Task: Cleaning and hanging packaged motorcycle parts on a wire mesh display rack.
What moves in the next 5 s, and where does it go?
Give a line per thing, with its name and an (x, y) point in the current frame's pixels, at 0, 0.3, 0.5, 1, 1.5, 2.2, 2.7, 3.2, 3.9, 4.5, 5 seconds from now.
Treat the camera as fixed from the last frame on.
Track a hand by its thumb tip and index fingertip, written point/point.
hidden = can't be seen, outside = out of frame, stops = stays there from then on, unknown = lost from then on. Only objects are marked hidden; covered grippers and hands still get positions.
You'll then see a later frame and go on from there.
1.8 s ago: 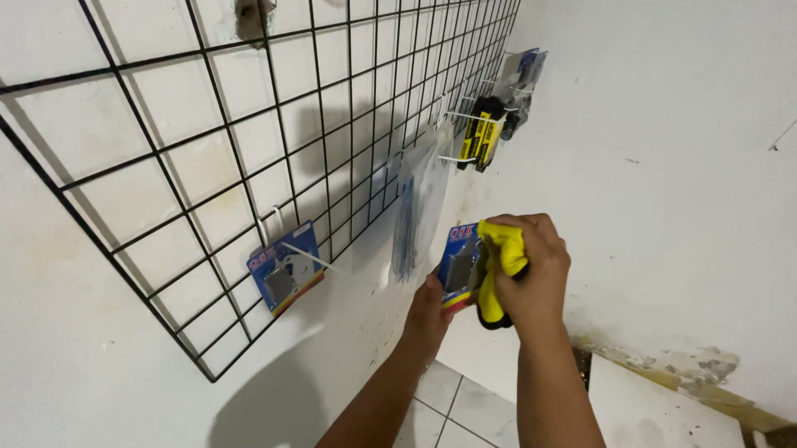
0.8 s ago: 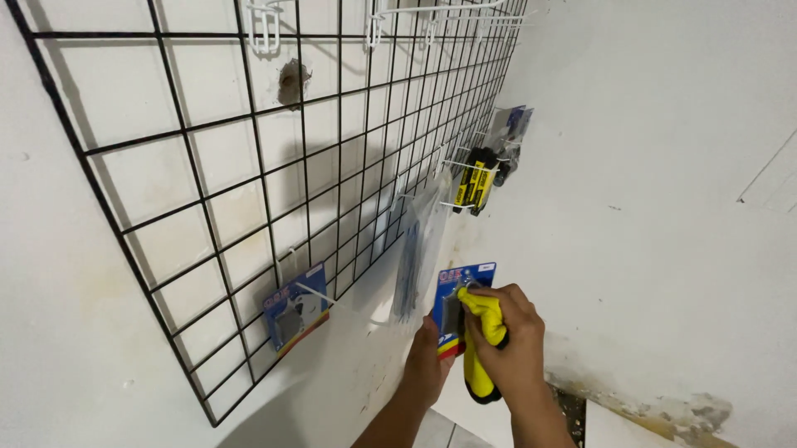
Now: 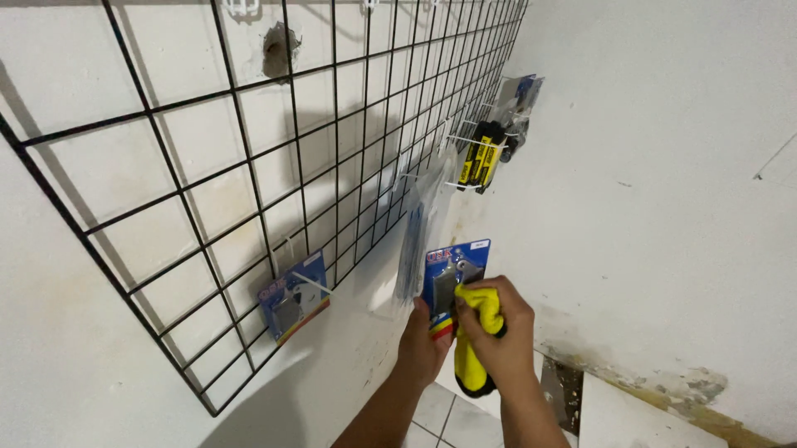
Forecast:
blue OSK brake pad package: (455, 287) (456, 285) (450, 278) (466, 282) (464, 278) (464, 280) (469, 291) (468, 297) (447, 294) stops
yellow and black cleaning cloth: (477, 336) (479, 327) (471, 337) (462, 329) (456, 337) (490, 343) (505, 348) (491, 359) (446, 377) (452, 360) (455, 376)
left hand: (418, 300)/(444, 283) (415, 299)/(446, 277) (409, 292)/(436, 279) (422, 290)/(457, 277) (410, 289)/(457, 277) (425, 288)/(466, 269) (428, 297)/(469, 278) (424, 302)/(467, 284) (405, 302)/(452, 281) (399, 309)/(454, 296) (391, 315)/(461, 298)
right hand: (462, 309)/(468, 294) (466, 300)/(471, 287) (457, 313)/(462, 297) (446, 327)/(447, 297) (445, 334)/(436, 303) (482, 342)/(474, 309) (498, 349)/(491, 318) (477, 355)/(472, 327) (436, 373)/(430, 351) (439, 352)/(436, 328) (440, 370)/(434, 348)

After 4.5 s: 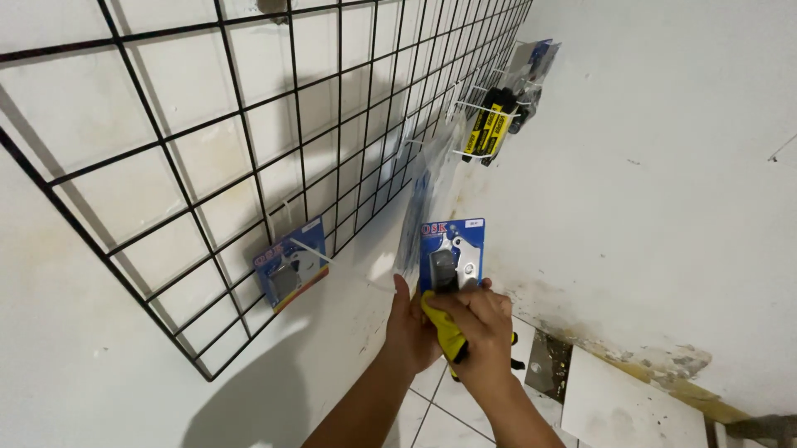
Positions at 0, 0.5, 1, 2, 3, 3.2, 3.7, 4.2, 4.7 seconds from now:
blue OSK brake pad package: (452, 268) (448, 268) (446, 275) (437, 281) (449, 301) (447, 301) (458, 310) (451, 269) (449, 266)
yellow and black cleaning cloth: (446, 331) (448, 347) (471, 339) (488, 338) (509, 321) (510, 312) (509, 308) (493, 302) (481, 304)
left hand: (395, 277)/(452, 267) (386, 282)/(459, 270) (400, 288)/(451, 268) (417, 305)/(434, 285) (429, 318)/(439, 305) (429, 317)/(444, 304) (432, 320)/(446, 304) (446, 303)/(431, 263) (442, 292)/(424, 261)
right hand: (432, 322)/(431, 298) (433, 340)/(429, 317) (458, 333)/(454, 302) (480, 337)/(473, 302) (497, 308)/(495, 281) (500, 298)/(496, 268) (491, 285)/(494, 264) (495, 284)/(509, 269) (475, 316)/(474, 286)

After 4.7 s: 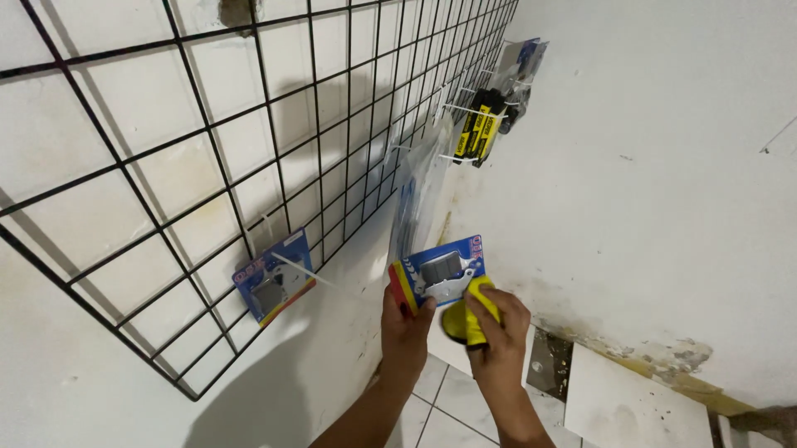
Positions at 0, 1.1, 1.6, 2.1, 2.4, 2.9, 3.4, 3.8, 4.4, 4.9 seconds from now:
blue OSK brake pad package: (438, 276) (446, 289) (447, 290) (447, 294) (449, 295) (453, 294) (458, 298) (457, 297) (453, 295) (440, 300)
yellow and black cleaning cloth: (472, 315) (473, 322) (480, 324) (480, 329) (469, 338) (482, 329) (461, 347) (460, 348) (460, 350) (477, 337)
left hand: (432, 303)/(413, 272) (439, 322)/(422, 293) (435, 321)/(423, 290) (437, 326)/(425, 293) (437, 325)/(425, 291) (439, 327)/(425, 294) (440, 333)/(417, 295) (436, 336)/(433, 299) (436, 329)/(430, 299) (425, 336)/(408, 303)
right hand: (467, 327)/(464, 297) (469, 329)/(462, 305) (473, 326)/(472, 291) (477, 332)/(470, 295) (468, 340)/(460, 308) (478, 332)/(473, 294) (462, 351)/(449, 316) (460, 351)/(447, 316) (462, 349)/(446, 312) (475, 340)/(469, 295)

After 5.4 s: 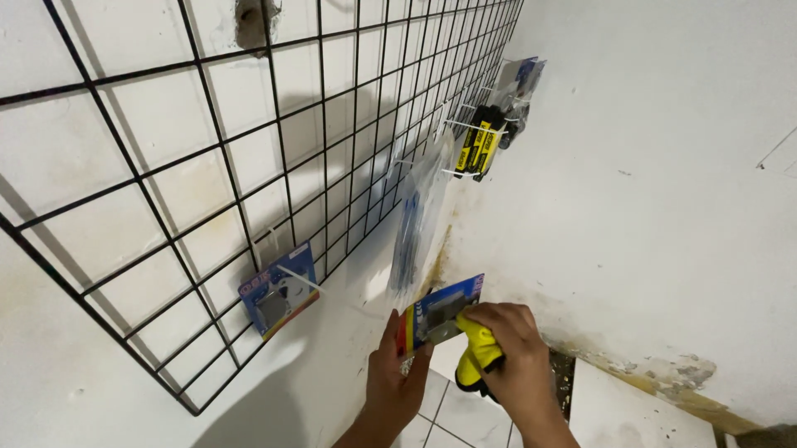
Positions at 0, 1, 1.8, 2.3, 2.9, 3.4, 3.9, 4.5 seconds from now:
blue OSK brake pad package: (441, 315) (426, 308) (416, 307) (464, 345) (448, 349) (464, 362) (464, 378) (460, 360)
yellow and black cleaning cloth: (478, 352) (482, 345) (471, 336) (515, 337) (491, 338) (525, 326) (467, 341) (496, 292)
left hand: (427, 351)/(404, 313) (416, 343)/(400, 321) (417, 345)/(394, 316) (438, 383)/(439, 337) (442, 371)/(427, 328) (449, 385)/(444, 342) (453, 397)/(457, 356) (444, 381)/(443, 345)
right hand: (475, 350)/(468, 316) (475, 349)/(474, 308) (467, 340)/(470, 318) (503, 331)/(512, 315) (479, 349)/(478, 321) (531, 315)/(540, 306) (465, 359)/(443, 325) (490, 293)/(485, 267)

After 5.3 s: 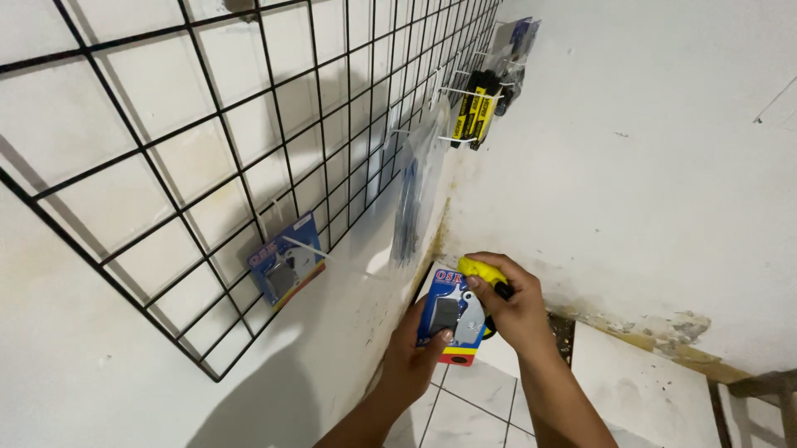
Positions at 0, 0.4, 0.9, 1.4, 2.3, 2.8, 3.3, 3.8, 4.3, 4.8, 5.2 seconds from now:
blue OSK brake pad package: (455, 315) (466, 323) (467, 334) (468, 328) (450, 313) (442, 300) (445, 308) (445, 307) (442, 291) (445, 288) (450, 296)
yellow and black cleaning cloth: (486, 281) (504, 262) (466, 294) (475, 286) (491, 292) (526, 276) (484, 285) (487, 291) (479, 309) (473, 331) (467, 346)
left hand: (445, 338)/(436, 300) (452, 346)/(449, 308) (457, 352)/(458, 315) (456, 348)/(457, 313) (442, 332)/(438, 297) (434, 317)/(425, 284) (439, 329)/(432, 292) (439, 327)/(432, 292) (435, 311)/(423, 277) (441, 309)/(428, 275) (440, 316)/(433, 279)
right hand: (470, 282)/(469, 261) (500, 271)/(487, 240) (459, 316)/(443, 294) (464, 300)/(451, 277) (475, 294)/(476, 264) (537, 261)/(536, 230) (468, 288)/(458, 261) (475, 286)/(483, 255) (477, 303)/(485, 272) (475, 321)/(484, 295) (473, 328)/(486, 297)

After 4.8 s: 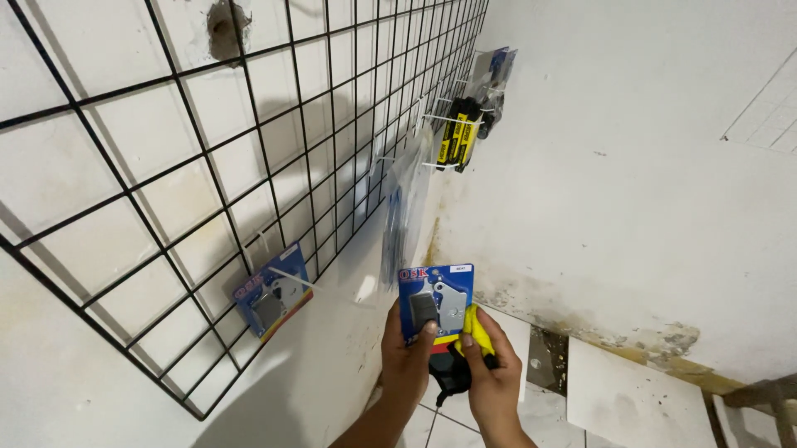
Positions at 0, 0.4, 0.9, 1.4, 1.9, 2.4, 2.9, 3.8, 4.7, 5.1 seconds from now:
blue OSK brake pad package: (436, 307) (441, 315) (438, 322) (473, 299) (511, 194) (546, 102) (555, 50) outside outside outside
yellow and black cleaning cloth: (466, 350) (461, 366) (449, 381) (483, 347) (523, 236) (545, 149) (544, 100) outside outside outside
left hand: (433, 330)/(419, 295) (432, 336)/(424, 299) (427, 339)/(419, 299) (465, 348)/(436, 288) (504, 236)/(471, 186) (543, 140)/(520, 85) (554, 91)/(543, 31) outside outside outside
right hand: (467, 340)/(475, 313) (465, 347)/(477, 315) (458, 352)/(468, 324) (491, 324)/(506, 299) (530, 215)/(539, 193) (559, 124)/(564, 105) (557, 76)/(565, 56) outside outside outside

